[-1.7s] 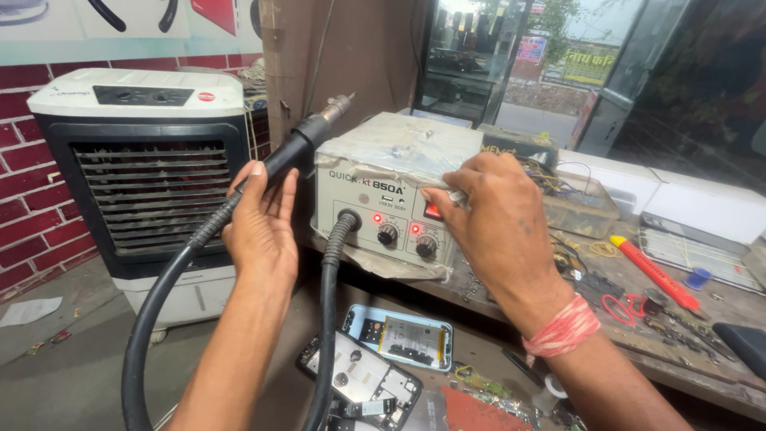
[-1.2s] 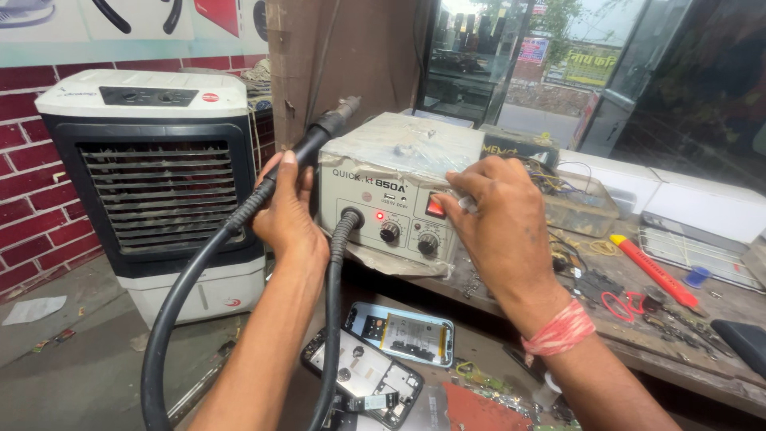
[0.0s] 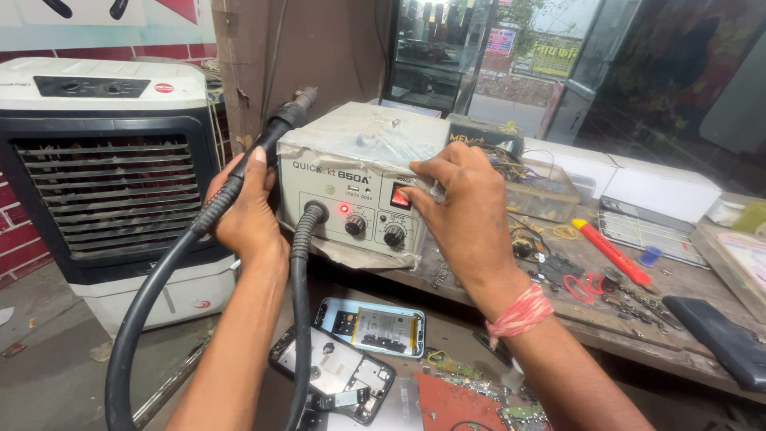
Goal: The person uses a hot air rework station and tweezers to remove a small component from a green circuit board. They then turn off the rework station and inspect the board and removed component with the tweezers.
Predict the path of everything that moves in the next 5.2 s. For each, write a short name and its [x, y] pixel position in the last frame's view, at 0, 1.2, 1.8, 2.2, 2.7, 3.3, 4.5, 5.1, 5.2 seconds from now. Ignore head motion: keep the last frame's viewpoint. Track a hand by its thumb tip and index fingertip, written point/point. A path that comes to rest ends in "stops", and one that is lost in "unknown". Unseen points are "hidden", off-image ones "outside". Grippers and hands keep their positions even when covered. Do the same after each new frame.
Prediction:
black hot air gun with hose: [266, 146] [268, 153] [264, 153] [425, 136] stops
left hand: [256, 155]/[248, 154] [251, 180]/[249, 178] [250, 182]/[245, 181] [237, 211]/[242, 213] [257, 211]/[267, 216] [357, 279]/[345, 266] [486, 219]/[499, 253] [550, 410]/[541, 404] [542, 403]/[538, 393]
right hand: [405, 194]/[414, 166] [404, 195]/[417, 166] [400, 201]/[415, 166] [398, 203]/[414, 166] [397, 205]/[413, 169] [397, 204]/[413, 168] [636, 396]/outside outside outside

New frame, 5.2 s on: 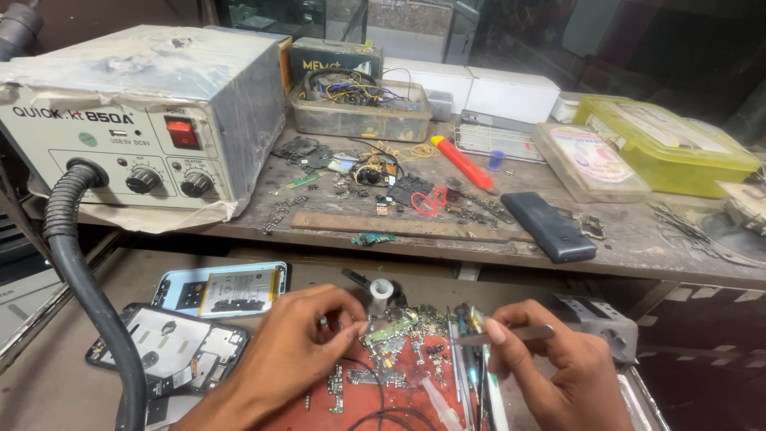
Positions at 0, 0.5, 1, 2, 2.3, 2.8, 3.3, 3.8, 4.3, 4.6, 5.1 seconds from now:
metal tweezers: [507, 336] [472, 304] [448, 258] [437, 249] [438, 248] [437, 246] [439, 244] [438, 242] [433, 245] [431, 250] [432, 300]
small teal-green circuit board: [372, 238] [372, 238] [375, 238] [375, 239] [375, 239] [375, 240] [374, 239] [376, 239] [377, 240] [377, 246] [398, 294]
left hand: [363, 328]/[360, 318] [352, 251]/[346, 231] [341, 250]/[346, 236] [345, 250]/[344, 235] [347, 247]/[343, 233] [345, 248]/[340, 235] [344, 247]/[340, 235] [345, 248]/[342, 233] [345, 251]/[345, 237] [339, 262]/[341, 244] [343, 299]/[350, 283]
right hand: [497, 332]/[493, 331] [475, 315]/[474, 295] [451, 270]/[448, 250] [442, 263]/[442, 241] [443, 262]/[442, 241] [442, 262]/[440, 240] [445, 254]/[442, 238] [435, 253]/[434, 235] [433, 254]/[433, 236] [432, 257]/[428, 239] [440, 297]/[428, 296]

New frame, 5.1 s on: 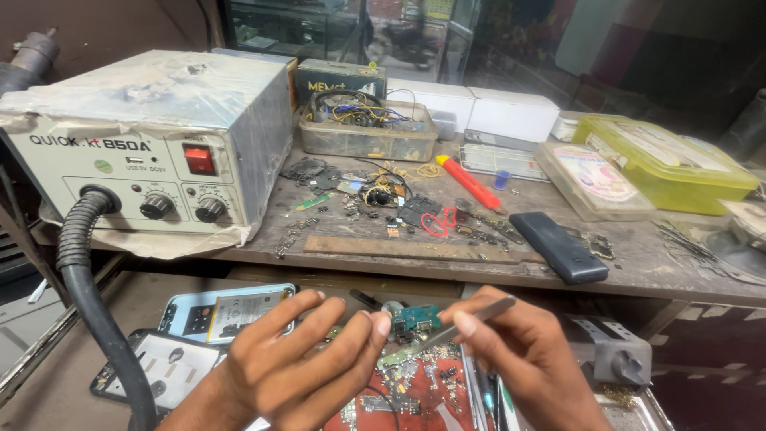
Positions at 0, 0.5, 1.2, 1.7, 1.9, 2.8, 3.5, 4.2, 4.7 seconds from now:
metal tweezers: [455, 328] [484, 349] [454, 345] [460, 349] [462, 350] [444, 350] [444, 351] [443, 351] [481, 337]
small teal-green circuit board: [415, 320] [431, 341] [436, 354] [440, 364] [440, 364] [431, 373] [431, 386] [431, 390] [445, 316]
left hand: [371, 333]/[380, 318] [383, 354]/[395, 342] [405, 343]/[369, 349] [397, 330]/[342, 335] [393, 335]/[342, 351] [446, 371]/[381, 330] [417, 377]/[372, 359] [404, 370]/[370, 385] [410, 366]/[400, 312]
right hand: [463, 325]/[450, 324] [460, 355]/[463, 344] [463, 359]/[459, 341] [471, 374]/[457, 348] [476, 376]/[458, 347] [466, 413]/[446, 357] [464, 411]/[446, 362] [470, 412]/[458, 366] [480, 338]/[473, 338]

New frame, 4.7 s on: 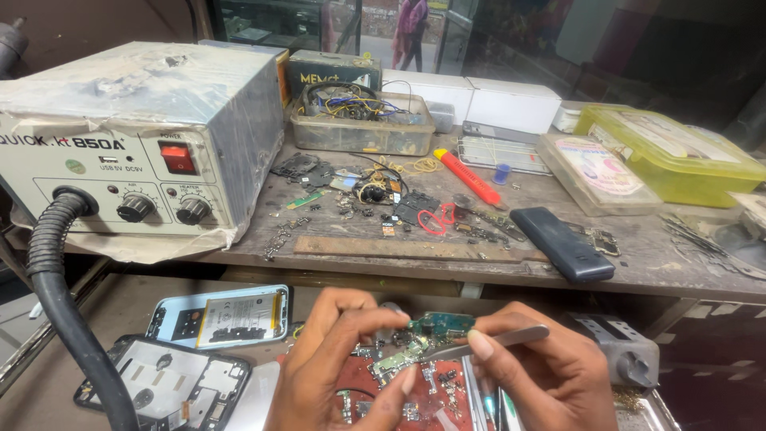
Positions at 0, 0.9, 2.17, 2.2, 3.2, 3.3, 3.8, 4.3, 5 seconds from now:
metal tweezers: [481, 345] [481, 370] [456, 356] [455, 357] [440, 358] [440, 359] [440, 360] [438, 370] [439, 376]
small teal-green circuit board: [442, 324] [438, 351] [427, 339] [426, 339] [414, 340] [414, 341] [409, 346] [409, 352] [413, 361]
left hand: [404, 380]/[393, 322] [408, 371]/[407, 333] [406, 363]/[409, 335] [407, 363]/[409, 334] [394, 356]/[399, 333] [391, 360]/[395, 338] [388, 370]/[390, 322] [395, 387]/[398, 335] [386, 365]/[404, 357]
right hand: [480, 347]/[472, 346] [469, 368]/[468, 360] [459, 357]/[447, 353] [457, 357]/[445, 353] [440, 358]/[431, 354] [441, 360]/[430, 355] [438, 360]/[429, 358] [442, 361]/[435, 373] [441, 364]/[432, 376]

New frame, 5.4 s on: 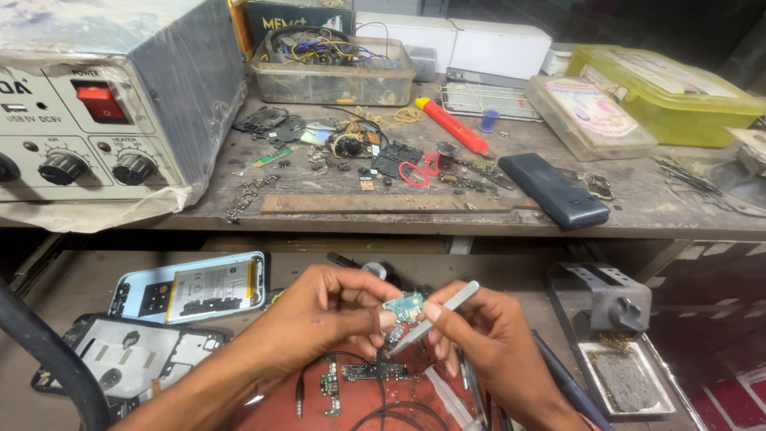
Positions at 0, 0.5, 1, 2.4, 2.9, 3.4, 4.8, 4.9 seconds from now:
metal tweezers: [433, 318] [427, 324] [430, 327] [430, 331] [425, 342] [442, 336] [436, 353] [436, 354]
small teal-green circuit board: [405, 306] [397, 318] [397, 326] [402, 321] [390, 345] [354, 372] [349, 387] [349, 387]
left hand: [388, 320]/[401, 306] [382, 329]/[396, 317] [374, 308]/[394, 310] [391, 333]/[406, 296] [385, 334]/[404, 320] [348, 364]/[361, 349] [335, 383]/[356, 367] [329, 383]/[356, 366]
right hand: [432, 312]/[423, 321] [427, 326]/[417, 323] [428, 326]/[418, 323] [427, 335]/[421, 331] [421, 344]/[411, 341] [446, 313]/[435, 336] [432, 336]/[432, 353] [433, 337]/[430, 352]

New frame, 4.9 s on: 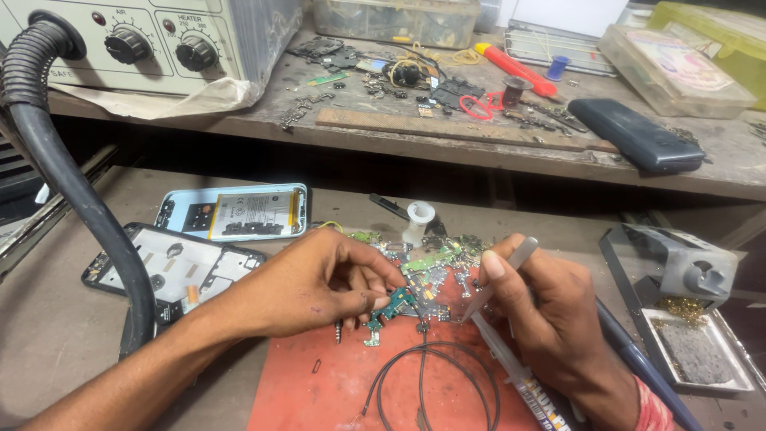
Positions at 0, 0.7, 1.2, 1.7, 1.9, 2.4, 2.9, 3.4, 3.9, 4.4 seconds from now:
metal tweezers: [494, 280] [490, 285] [420, 318] [348, 351] [363, 337] [526, 286] [525, 293] [531, 300] [536, 301] [543, 303]
small teal-green circuit board: [394, 306] [400, 319] [358, 223] [347, 223] [344, 233] [368, 295] [346, 327] [346, 327] hidden hidden
black cable with audio plug: [429, 376] [429, 376] [429, 376] [428, 394] [429, 389] [446, 384] stops
left hand: [373, 300]/[401, 289] [389, 311]/[404, 301] [350, 220]/[373, 204] [338, 223]/[356, 207] [335, 229]/[352, 221] [364, 290]/[385, 284] [363, 310]/[360, 312] [391, 304]/[402, 292] [411, 349]/[430, 330] [412, 341]/[413, 326]
right hand: [494, 259]/[486, 281] [489, 264]/[484, 286] [451, 295]/[431, 281] [366, 337]/[322, 336] [377, 318]/[333, 313] [461, 279]/[454, 254] [465, 289]/[452, 270] [470, 287]/[467, 269] [481, 290]/[481, 282] [480, 293]/[486, 279]

